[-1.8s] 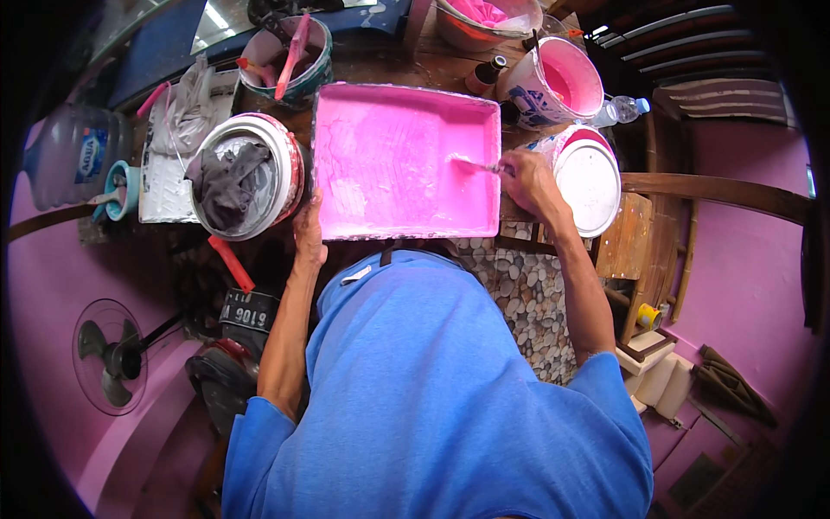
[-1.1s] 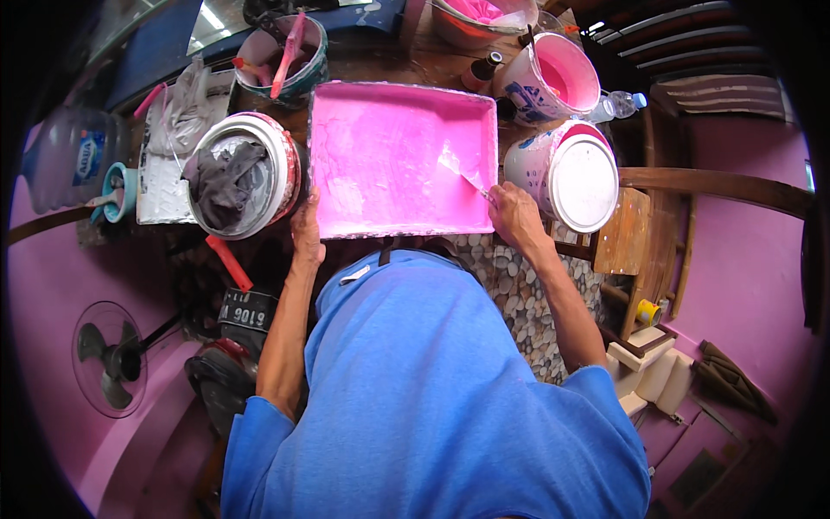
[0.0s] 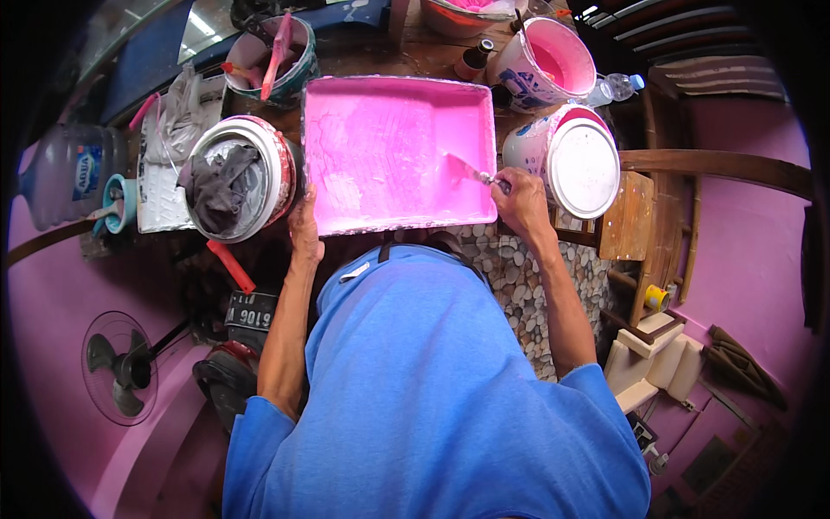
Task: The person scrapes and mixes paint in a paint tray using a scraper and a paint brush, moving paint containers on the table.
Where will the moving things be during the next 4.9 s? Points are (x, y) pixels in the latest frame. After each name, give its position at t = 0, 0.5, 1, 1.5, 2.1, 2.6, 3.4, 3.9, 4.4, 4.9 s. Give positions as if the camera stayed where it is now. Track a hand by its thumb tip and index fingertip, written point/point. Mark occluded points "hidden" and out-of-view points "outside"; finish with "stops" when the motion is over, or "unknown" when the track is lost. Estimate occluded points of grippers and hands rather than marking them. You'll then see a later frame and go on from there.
metal paint scraper: (476, 174) (473, 164) (468, 159) (475, 135) (465, 134) (473, 116) (479, 128) (465, 155) (482, 171) (470, 184)
right hand: (495, 185)/(498, 181) (490, 174)/(494, 172) (489, 166)/(492, 165) (488, 150)/(493, 148) (485, 136)/(489, 135) (481, 124)/(485, 121) (485, 135)/(489, 131) (483, 162)/(487, 158) (489, 179)/(494, 175) (489, 192)/(494, 188)

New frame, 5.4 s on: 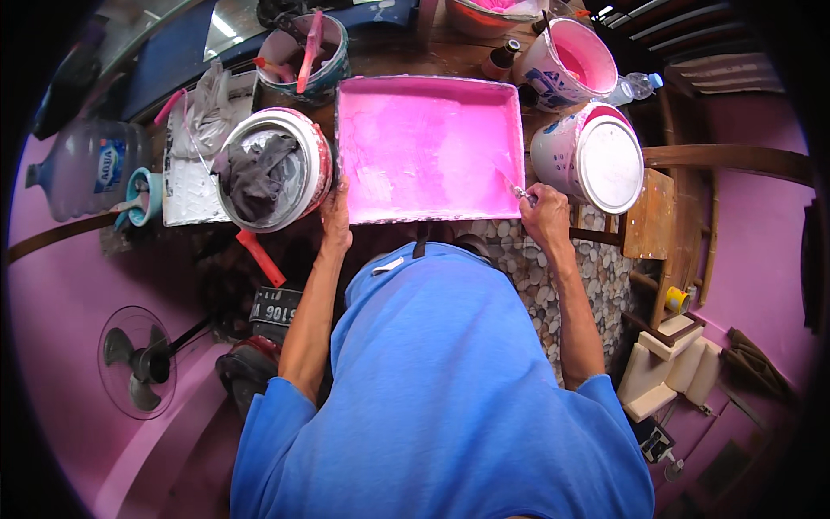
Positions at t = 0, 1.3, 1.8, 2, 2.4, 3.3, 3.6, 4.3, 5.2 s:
metal paint scraper: (517, 191) (517, 191) (515, 197) (523, 207) stops
round white bucket lid: (610, 163) (610, 163) (610, 163) (610, 163) (610, 163) (609, 161) (625, 154) (604, 151) (603, 145)
right hand: (525, 198)/(528, 193) (526, 201)/(531, 201) (527, 205)/(531, 203) (532, 213)/(534, 218) (529, 223)/(528, 231) (607, 206)/(600, 209) (644, 181)/(637, 186) (607, 200)/(593, 202) (615, 192)/(616, 202)

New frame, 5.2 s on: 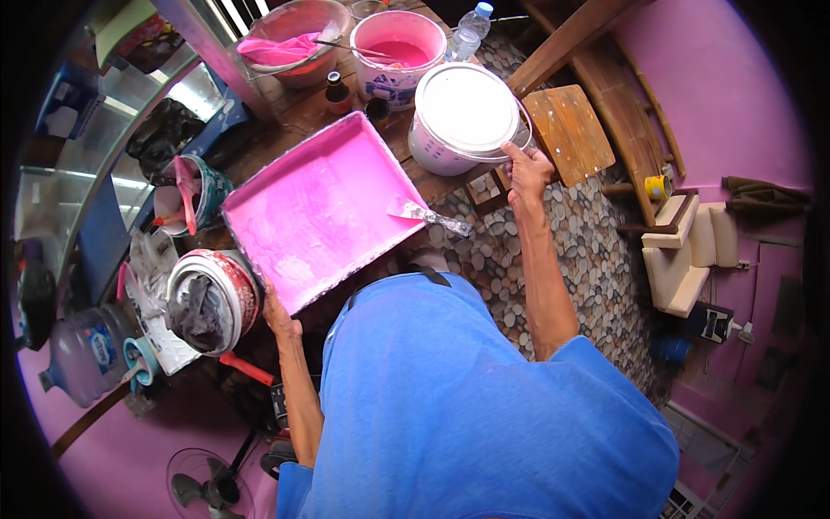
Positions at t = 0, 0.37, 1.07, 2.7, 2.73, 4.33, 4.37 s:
pink rectangular paint tray: (324, 209) (324, 209) (322, 208) (317, 215) (316, 216) (329, 227) (328, 226)
white paint bucket with handle: (463, 122) (460, 118) (458, 120) (588, 129) stops
round white bucket lid: (467, 106) (464, 97) (458, 100) (600, 118) (600, 118) (611, 123) (611, 123)
left hand: (266, 282)/(270, 276) (268, 281)/(269, 274) (266, 281)/(265, 274) (258, 292)/(261, 289) (258, 293)/(263, 288) (276, 310)/(285, 299) (276, 310)/(285, 299)
right hand: (505, 141)/(513, 150) (509, 104)/(506, 106) (507, 84)/(493, 87) (635, 98)/(631, 102) (634, 98)/(630, 103) (360, 133)/(387, 116) (360, 132)/(386, 116)

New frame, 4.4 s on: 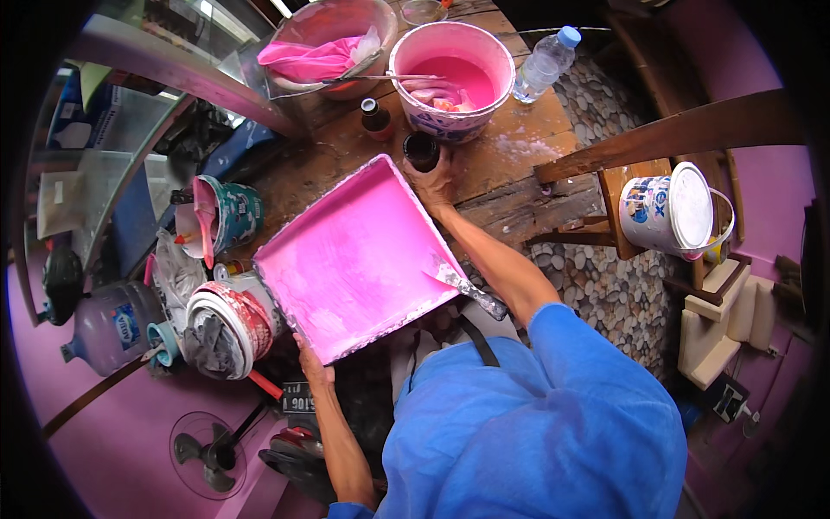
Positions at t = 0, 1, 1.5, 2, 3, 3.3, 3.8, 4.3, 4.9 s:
pink rectangular paint tray: (359, 256) (362, 246) (379, 232) (380, 238) (398, 234) (387, 230) (389, 224) (381, 218) (378, 216)
small dark open can: (421, 152) (506, 133) (503, 134) (502, 132) (318, 185) (325, 142) (276, 219) (277, 258) (284, 252)
left hand: (293, 338)/(306, 322) (290, 320)/(307, 307) (301, 304)/(318, 293) (304, 311)/(322, 297) (314, 301)/(338, 300) (300, 293)/(323, 287) (293, 281)/(311, 272) (291, 282)/(312, 272) (301, 280)/(325, 278)
right hand: (403, 163)/(436, 146) (492, 191)/(508, 183) (489, 163)/(515, 151) (491, 149)/(517, 133) (319, 211)/(324, 173) (322, 173)/(332, 136) (276, 243)/(269, 202) (288, 268)/(267, 243) (279, 264)/(286, 257)

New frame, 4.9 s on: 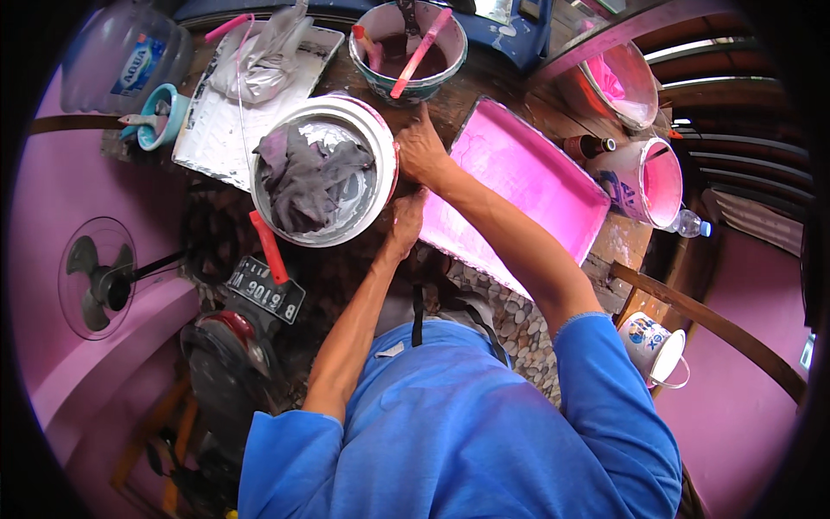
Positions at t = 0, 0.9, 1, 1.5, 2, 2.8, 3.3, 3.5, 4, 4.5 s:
metal paint scraper: (556, 303) (556, 303) (553, 299) (569, 260) (589, 240) (586, 240) (595, 257) stops
left hand: (422, 186)/(432, 201) (377, 205)/(394, 205) (368, 222)/(377, 221) (342, 261)/(338, 263) (360, 349)/(357, 349) (373, 387)/(372, 386) (385, 375)/(383, 372) (375, 372)/(373, 374) (372, 375)/(369, 381) (380, 386)/(376, 389)
right hand: (399, 149)/(407, 150) (561, 269)/(583, 259) (556, 304)/(578, 297) (576, 282)/(583, 273) (600, 252)/(596, 251) (595, 244)/(597, 234) (584, 317)/(590, 314) (529, 392)/(532, 391) (506, 421)/(509, 408) (514, 414)/(513, 402)

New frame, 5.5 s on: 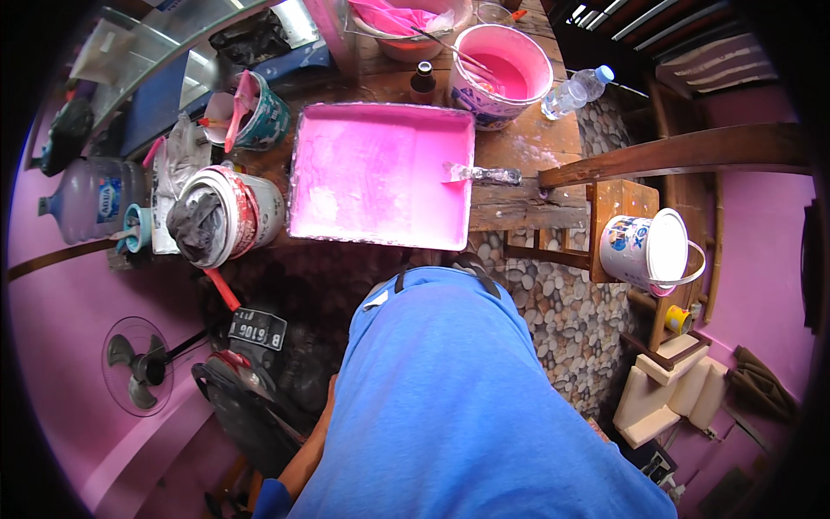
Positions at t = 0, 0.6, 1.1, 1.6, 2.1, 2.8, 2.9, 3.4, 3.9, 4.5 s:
metal paint scraper: (480, 174) (480, 174) (480, 174) (480, 174) (469, 167) (457, 150) (461, 151) (459, 171) (457, 200) (462, 212)
left hand: (344, 386)/(347, 388) (343, 387)/(345, 386) (334, 395)/(339, 389) (323, 397)/(330, 388) (360, 361)/(362, 363) (373, 364)/(374, 364) (372, 363)/(373, 362) (355, 277)/(357, 267) (349, 310)/(342, 305) (346, 349)/(343, 346)
right hand: (501, 374)/(499, 363) (502, 376)/(498, 367) (510, 387)/(499, 384) (527, 266)/(534, 257) (488, 172)/(493, 162) (479, 155)/(478, 146) (482, 155)/(481, 147) (477, 172)/(479, 167) (476, 193)/(478, 189) (475, 214)/(478, 206)

